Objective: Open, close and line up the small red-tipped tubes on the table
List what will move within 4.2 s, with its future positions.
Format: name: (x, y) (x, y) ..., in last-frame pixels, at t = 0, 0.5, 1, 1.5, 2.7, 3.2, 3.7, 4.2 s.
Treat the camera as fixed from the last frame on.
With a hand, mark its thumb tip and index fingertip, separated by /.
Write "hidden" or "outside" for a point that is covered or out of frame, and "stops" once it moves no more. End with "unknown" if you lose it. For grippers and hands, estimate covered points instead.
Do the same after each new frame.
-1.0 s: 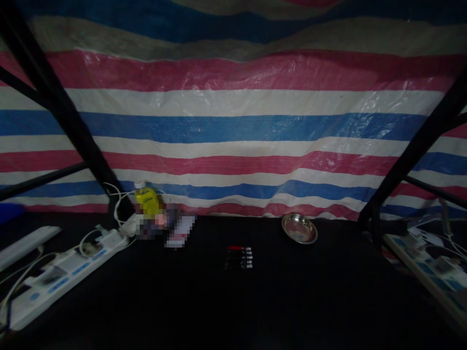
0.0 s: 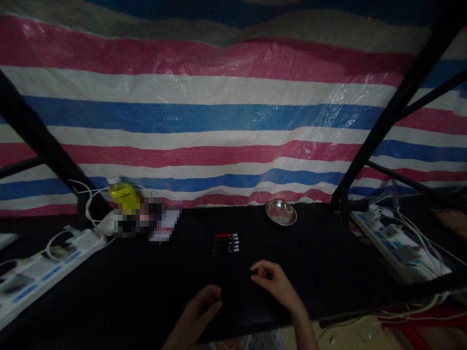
left hand: (219, 293)/(216, 284) (218, 266)/(214, 254) (214, 257)/(206, 245) (226, 249)/(226, 242) (228, 256)/(233, 252) (227, 255)/(231, 252) (224, 256)/(232, 252) (210, 250)/(211, 244)
right hand: (255, 281)/(251, 276) (239, 258)/(238, 253) (243, 246)/(240, 248) (234, 259)/(233, 260) (254, 243)/(255, 238) (249, 234)/(247, 232) (248, 237)/(246, 233) (243, 247)/(241, 247)

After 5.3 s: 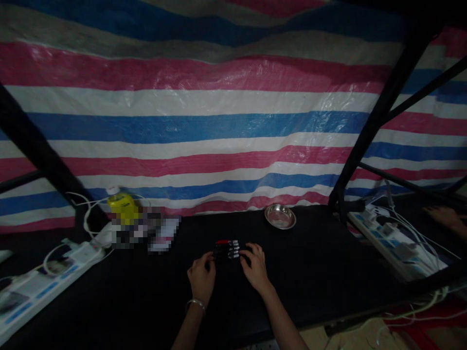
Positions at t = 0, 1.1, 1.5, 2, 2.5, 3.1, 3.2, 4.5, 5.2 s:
left hand: (211, 261)/(213, 254) (224, 260)/(217, 244) (226, 259)/(217, 244) (221, 257)/(219, 250) (223, 255)/(221, 249) (222, 255)/(222, 250) (222, 255)/(222, 251) (222, 256)/(222, 253) (218, 256)/(220, 252)
right hand: (243, 258)/(238, 253) (250, 248)/(250, 245) (248, 250)/(248, 246) (244, 253)/(241, 250) (246, 252)/(243, 248) (254, 250)/(250, 243) (253, 250)/(250, 243) (251, 253)/(246, 248) (239, 262)/(234, 257)

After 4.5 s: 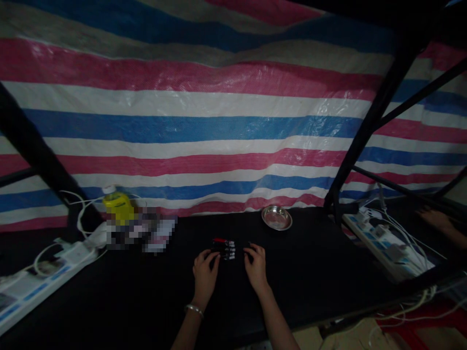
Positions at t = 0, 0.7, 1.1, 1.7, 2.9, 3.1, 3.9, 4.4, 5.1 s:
black pen-like tube: (223, 250) (223, 250) (223, 250) (223, 250) (222, 248) (225, 247) (231, 244) (219, 245) (221, 249)
left hand: (218, 257)/(219, 254) (214, 257)/(217, 253) (221, 262)/(219, 252) (221, 263)/(221, 252) (209, 252)/(208, 245) (200, 250)/(199, 246) (233, 245)/(230, 237) (212, 246)/(208, 243) (216, 252)/(217, 247)
right hand: (248, 254)/(243, 249) (236, 263)/(231, 258) (239, 260)/(234, 252) (238, 260)/(235, 257) (237, 249)/(236, 247) (242, 244)/(241, 243) (244, 245)/(243, 245) (250, 241)/(247, 239) (247, 247)/(244, 244)

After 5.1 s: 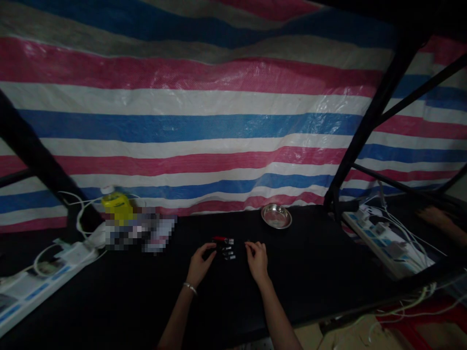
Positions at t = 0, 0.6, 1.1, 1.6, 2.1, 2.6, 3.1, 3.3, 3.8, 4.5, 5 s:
left hand: (216, 251)/(217, 246) (220, 252)/(221, 248) (224, 260)/(222, 251) (220, 263)/(220, 251) (219, 262)/(220, 251) (220, 262)/(220, 251) (219, 262)/(220, 252) (219, 261)/(220, 253) (219, 262)/(220, 254) (209, 246)/(208, 240) (213, 244)/(213, 239)
right hand: (247, 245)/(244, 243) (246, 248)/(243, 243) (236, 257)/(234, 247) (235, 258)/(233, 248) (236, 258)/(232, 249) (235, 258)/(232, 249) (236, 258)/(232, 249) (236, 258)/(232, 249) (235, 259)/(231, 255) (238, 246)/(235, 242) (235, 242)/(232, 241)

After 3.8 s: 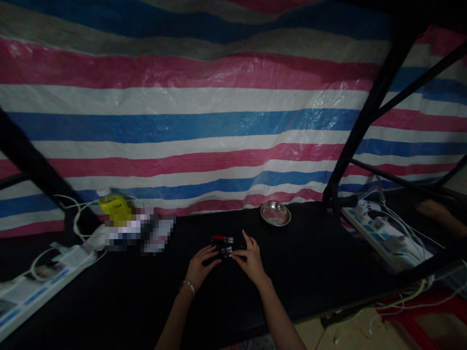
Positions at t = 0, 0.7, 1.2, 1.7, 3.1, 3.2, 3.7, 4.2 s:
left hand: (219, 261)/(220, 253) (208, 245)/(207, 240) (212, 244)/(212, 238) (221, 238)/(216, 235) (213, 244)/(212, 242) stops
right hand: (235, 257)/(230, 253) (237, 245)/(235, 241) (234, 241)/(231, 240) (237, 242)/(239, 241) (251, 249)/(245, 245) stops

